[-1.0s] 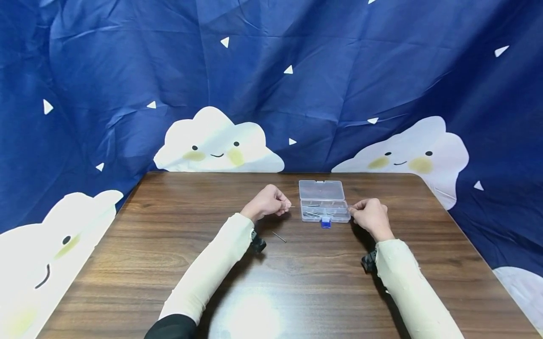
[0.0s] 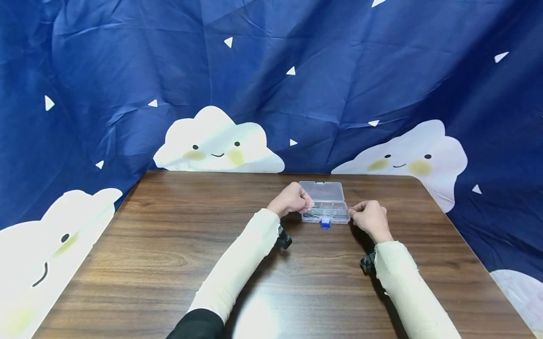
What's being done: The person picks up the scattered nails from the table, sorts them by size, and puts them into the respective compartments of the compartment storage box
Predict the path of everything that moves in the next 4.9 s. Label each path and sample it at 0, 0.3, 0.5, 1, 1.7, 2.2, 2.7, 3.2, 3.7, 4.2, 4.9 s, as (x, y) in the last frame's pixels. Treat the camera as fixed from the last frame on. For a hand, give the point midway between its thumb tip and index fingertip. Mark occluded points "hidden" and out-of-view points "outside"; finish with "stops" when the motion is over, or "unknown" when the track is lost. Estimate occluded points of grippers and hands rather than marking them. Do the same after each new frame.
left hand: (317, 206) (323, 208) (328, 209) (336, 211) (338, 211) (339, 210) (328, 211) (312, 212) (297, 216) (289, 221) (279, 234)

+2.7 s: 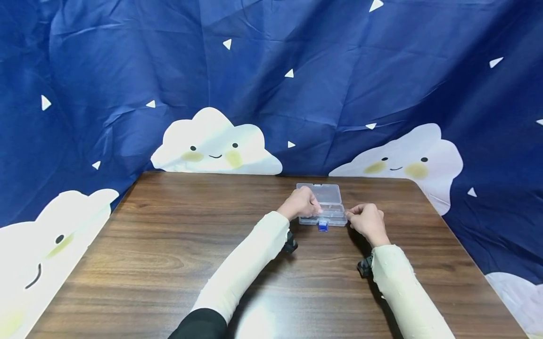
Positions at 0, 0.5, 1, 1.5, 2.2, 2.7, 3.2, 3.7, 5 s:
long metal nail: (277, 239) (277, 239) (277, 239) (277, 239) (277, 239) (278, 239) (277, 233) (286, 222) (307, 210)
left hand: (326, 213) (310, 214) (295, 218) (286, 223) (276, 236) (275, 239) (275, 232) (284, 224) (303, 212)

